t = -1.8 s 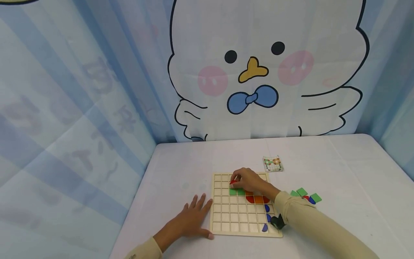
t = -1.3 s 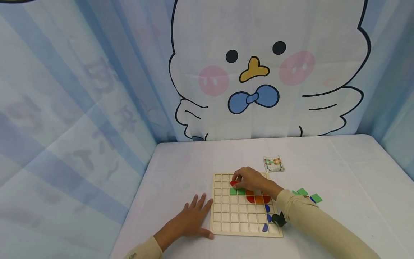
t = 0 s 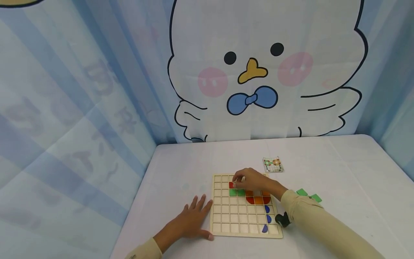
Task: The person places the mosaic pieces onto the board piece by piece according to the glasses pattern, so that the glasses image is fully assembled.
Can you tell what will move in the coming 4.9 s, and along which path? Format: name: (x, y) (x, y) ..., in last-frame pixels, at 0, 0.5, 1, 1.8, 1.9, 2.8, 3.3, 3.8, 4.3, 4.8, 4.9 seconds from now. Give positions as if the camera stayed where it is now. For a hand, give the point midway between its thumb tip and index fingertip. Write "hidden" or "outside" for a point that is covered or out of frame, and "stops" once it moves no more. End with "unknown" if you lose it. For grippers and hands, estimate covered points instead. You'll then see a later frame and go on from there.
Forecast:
green square tile: (294, 194) (294, 194) (294, 194) (291, 191) (289, 190) (259, 185) (245, 185) (237, 184) (232, 183) (226, 185) (225, 185)
right hand: (235, 183) (267, 181) (289, 194) (286, 194) (284, 193) (257, 185) (244, 184) (237, 183) (232, 182) (227, 184) (226, 184)

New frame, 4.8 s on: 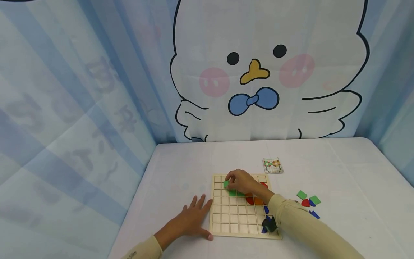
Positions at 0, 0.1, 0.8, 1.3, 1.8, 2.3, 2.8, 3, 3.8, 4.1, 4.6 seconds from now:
red quarter-circle tile: (288, 214) (288, 214) (288, 214) (288, 214) (288, 214) (288, 214) (288, 214) (288, 214) (282, 204) (273, 196) (258, 195)
right hand: (227, 184) (226, 184) (225, 186) (225, 185) (238, 182) (271, 195) (285, 211) (285, 213) (277, 206) (268, 198) (256, 195)

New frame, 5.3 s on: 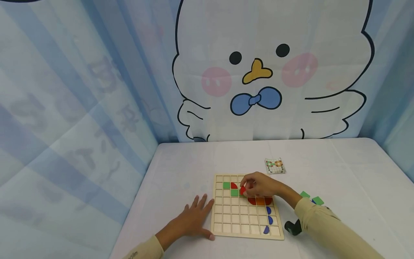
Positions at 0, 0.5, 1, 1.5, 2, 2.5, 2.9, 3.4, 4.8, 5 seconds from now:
red quarter-circle tile: (243, 191) (234, 185) (223, 185) (220, 185) stops
right hand: (243, 190) (235, 184) (225, 184) (222, 184) (221, 186) (221, 185) (221, 185) (221, 186) (297, 190) (301, 192)

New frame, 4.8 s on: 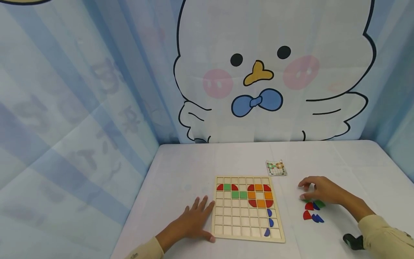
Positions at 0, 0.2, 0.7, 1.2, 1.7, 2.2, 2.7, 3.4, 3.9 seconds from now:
green square tile: hidden (304, 198) (305, 198) (303, 195) (290, 188) (268, 187) (254, 187) (238, 187) (228, 189)
right hand: (298, 192) (302, 194) (302, 197) (300, 196) (286, 190) (267, 187) (253, 187) (239, 188) (230, 189)

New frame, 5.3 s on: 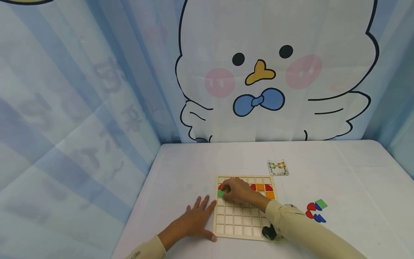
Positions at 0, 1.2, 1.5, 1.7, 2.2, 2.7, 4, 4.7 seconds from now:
red quarter-circle tile: (311, 206) (311, 206) (311, 206) (311, 206) (311, 206) (310, 203) (274, 193) (253, 196)
right hand: (223, 194) (252, 189) (273, 189) (287, 194) (308, 204) (309, 203) (271, 192) (253, 196)

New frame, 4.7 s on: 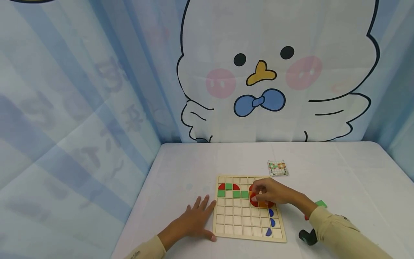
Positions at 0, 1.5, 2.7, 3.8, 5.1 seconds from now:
red quarter-circle tile: (254, 196) (224, 200) (221, 200) stops
right hand: (253, 196) (225, 200) (224, 201) (224, 201) (287, 191)

